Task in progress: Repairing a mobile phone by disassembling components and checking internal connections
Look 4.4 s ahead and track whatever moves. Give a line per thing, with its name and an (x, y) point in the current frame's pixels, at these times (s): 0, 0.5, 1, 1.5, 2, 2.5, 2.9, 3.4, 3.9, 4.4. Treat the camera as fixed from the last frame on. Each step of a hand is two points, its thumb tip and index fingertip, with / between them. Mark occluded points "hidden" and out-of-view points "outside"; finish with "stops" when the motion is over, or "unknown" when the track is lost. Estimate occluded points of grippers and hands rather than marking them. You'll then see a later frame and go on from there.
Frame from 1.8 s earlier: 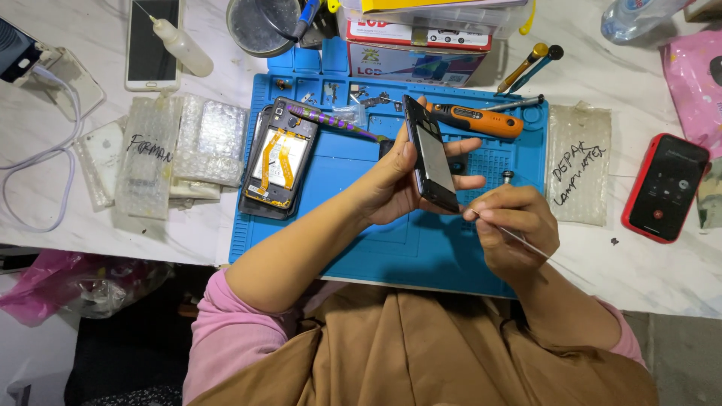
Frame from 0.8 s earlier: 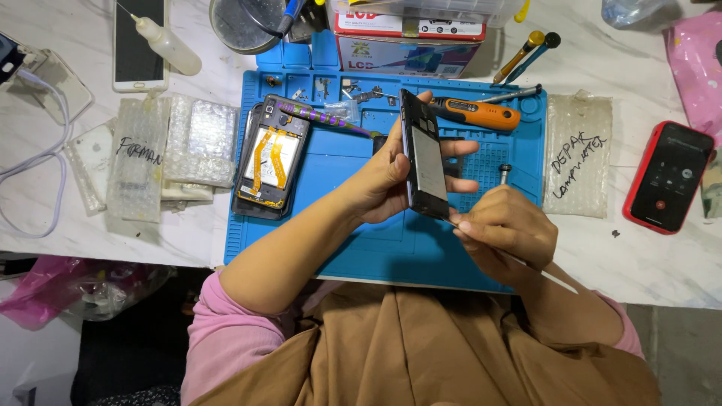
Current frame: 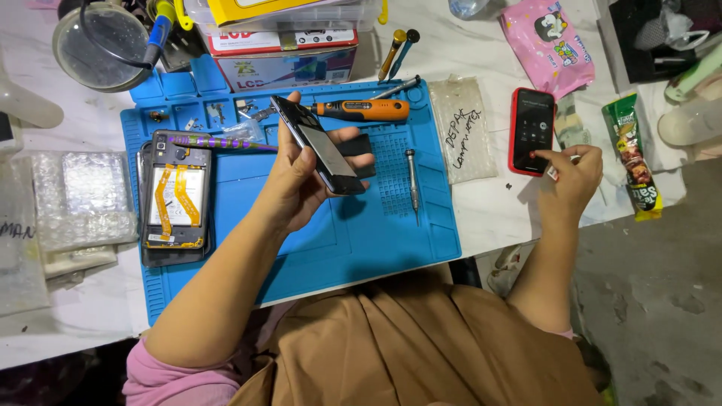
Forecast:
thin metal pry tool: (561, 166) (565, 165) (552, 183) (551, 159) (544, 164) (547, 162) (564, 152) (569, 145) (548, 142) (577, 123)
right hand: (555, 166)/(538, 147) (560, 163)/(546, 143) (535, 168)/(533, 158) (544, 141)/(539, 127) (536, 144)/(529, 133) (545, 154)/(535, 139) (552, 153)/(544, 142) (555, 143)/(548, 131) (554, 148)/(537, 115) (579, 130)/(561, 100)

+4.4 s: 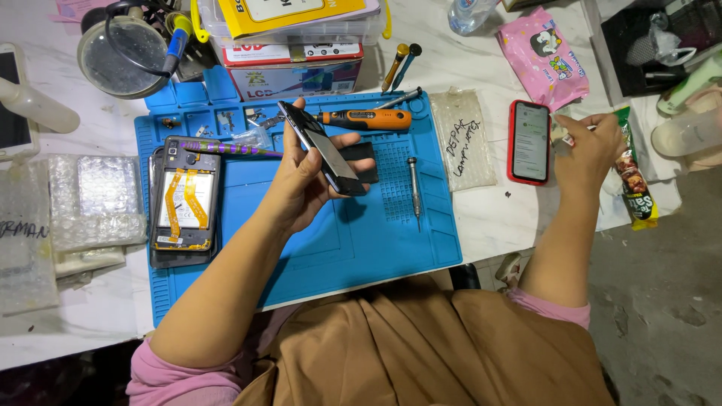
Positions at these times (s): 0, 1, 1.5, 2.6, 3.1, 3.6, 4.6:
thin metal pry tool: (574, 135) (544, 133) (562, 135) (573, 134) (565, 134) (549, 140) (572, 136)
right hand: (576, 142)/(558, 113) (554, 130)/(532, 102) (548, 133)/(547, 113) (563, 128)/(557, 113) (549, 131)/(551, 112) (558, 137)/(539, 108) (558, 126)/(561, 108)

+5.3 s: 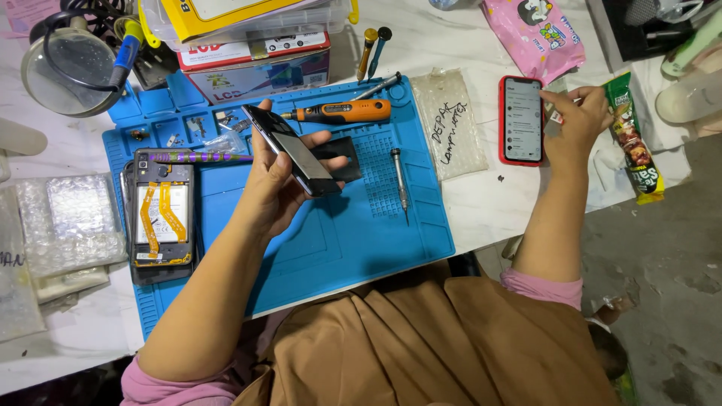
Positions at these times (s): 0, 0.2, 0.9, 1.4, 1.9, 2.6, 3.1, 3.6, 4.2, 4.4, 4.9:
black phone with exposed back: (291, 150) (291, 150) (290, 151) (290, 151) (291, 151) (286, 153) (285, 153) (271, 149) (269, 165) (263, 169) (259, 170)
thin metal pry tool: (558, 115) (555, 124) (553, 123) (556, 113) (559, 109) (560, 117) (557, 161) (396, 194) (407, 221) (404, 223) (404, 239)
left hand: (284, 160)/(269, 103) (283, 161)/(268, 103) (283, 160)/(267, 102) (283, 160)/(267, 101) (283, 161)/(266, 102) (280, 164)/(264, 102) (270, 169)/(262, 105) (263, 165)/(234, 104) (289, 225)/(208, 94) (298, 235)/(194, 102) (298, 233)/(189, 104)
right hand: (543, 110)/(542, 90) (543, 106)/(537, 95) (539, 104)/(537, 95) (546, 110)/(544, 84) (554, 109)/(546, 84) (547, 107)/(548, 91) (527, 114)/(518, 108) (349, 179)/(346, 169) (343, 221)/(341, 213) (339, 225)/(340, 219) (339, 233)/(338, 233)

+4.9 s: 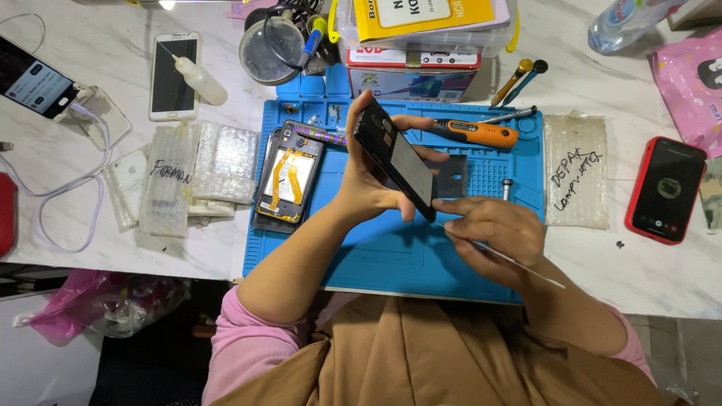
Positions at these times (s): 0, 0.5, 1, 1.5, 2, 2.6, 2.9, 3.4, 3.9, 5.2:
black phone with exposed back: (396, 157) (390, 156) (394, 163) (393, 170) (395, 153) (373, 202) (376, 215) (377, 215) (406, 192) (402, 153)
thin metal pry tool: (510, 259) (466, 277) (479, 261) (474, 241) (507, 215) (422, 203) (424, 198) (424, 202) (490, 194) (505, 220)
left hand: (409, 221)/(360, 89) (426, 197)/(343, 105) (433, 206)/(349, 137) (431, 213)/(363, 156) (415, 171)/(357, 119) (107, 104)/(73, 88) (78, 103)/(19, 76) (81, 79)/(21, 49) (176, 128)/(90, 70) (386, 150)/(386, 104)
right hand: (445, 234)/(445, 233) (447, 221)/(441, 219) (440, 210)/(438, 211) (438, 203)/(438, 199) (455, 216)/(432, 202) (406, 220)/(395, 212) (410, 217)/(398, 209) (410, 218)/(395, 206) (438, 199)/(421, 179) (449, 200)/(458, 189)

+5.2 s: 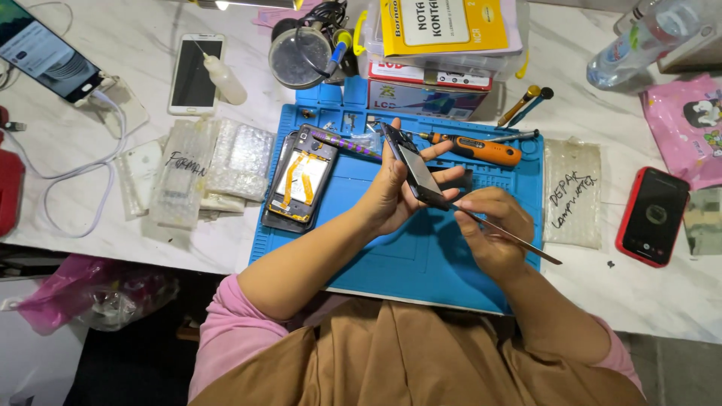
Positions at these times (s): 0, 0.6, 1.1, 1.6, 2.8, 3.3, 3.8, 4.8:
black phone with exposed back: (413, 166) (413, 169) (413, 170) (412, 175) (405, 174) (403, 177) (399, 174) (393, 201)
thin metal pry tool: (508, 235) (504, 242) (504, 243) (502, 262) (518, 246) (515, 250) (506, 271) (506, 275)
left hand: (400, 161)/(399, 119) (399, 171)/(405, 121) (399, 177)/(407, 123) (396, 195)/(412, 119) (431, 222)/(377, 118) (431, 227)/(377, 118) (430, 226)/(366, 124) (432, 252)/(356, 183)
right hand: (455, 213)/(464, 203) (448, 221)/(451, 216) (446, 222)/(450, 216) (441, 233)/(440, 231) (453, 234)/(455, 230) (450, 234)/(455, 232) (450, 236)/(448, 233) (449, 238)/(444, 231)

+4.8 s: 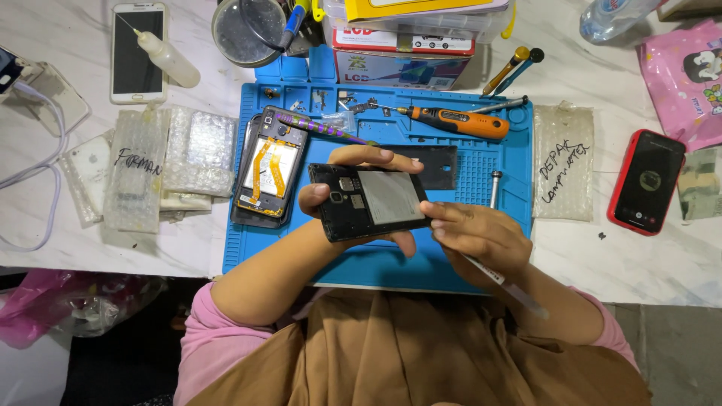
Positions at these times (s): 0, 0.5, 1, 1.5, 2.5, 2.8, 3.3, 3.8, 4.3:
black phone with exposed back: (370, 202) (377, 184) (388, 188) (391, 198) (407, 174) (406, 174) (405, 157) (423, 176) (431, 191)
thin metal pry tool: (499, 279) (498, 276) (506, 264) (487, 272) (491, 262) (486, 266) (487, 310) (519, 215) (511, 187)
left hand: (417, 255)/(324, 188) (418, 244)/(338, 160) (423, 246)/(351, 165) (433, 242)/(353, 188) (424, 198)/(378, 112) (422, 198)/(374, 109) (384, 166)/(392, 108) (400, 177)/(428, 134) (413, 200)/(448, 161)
right hand: (435, 238)/(429, 231) (433, 233)/(432, 231) (434, 228)/(439, 229) (430, 229)/(440, 233) (442, 209)/(448, 214) (440, 219)/(444, 221) (440, 249)/(443, 261) (473, 195)/(480, 191) (458, 192)/(479, 195)

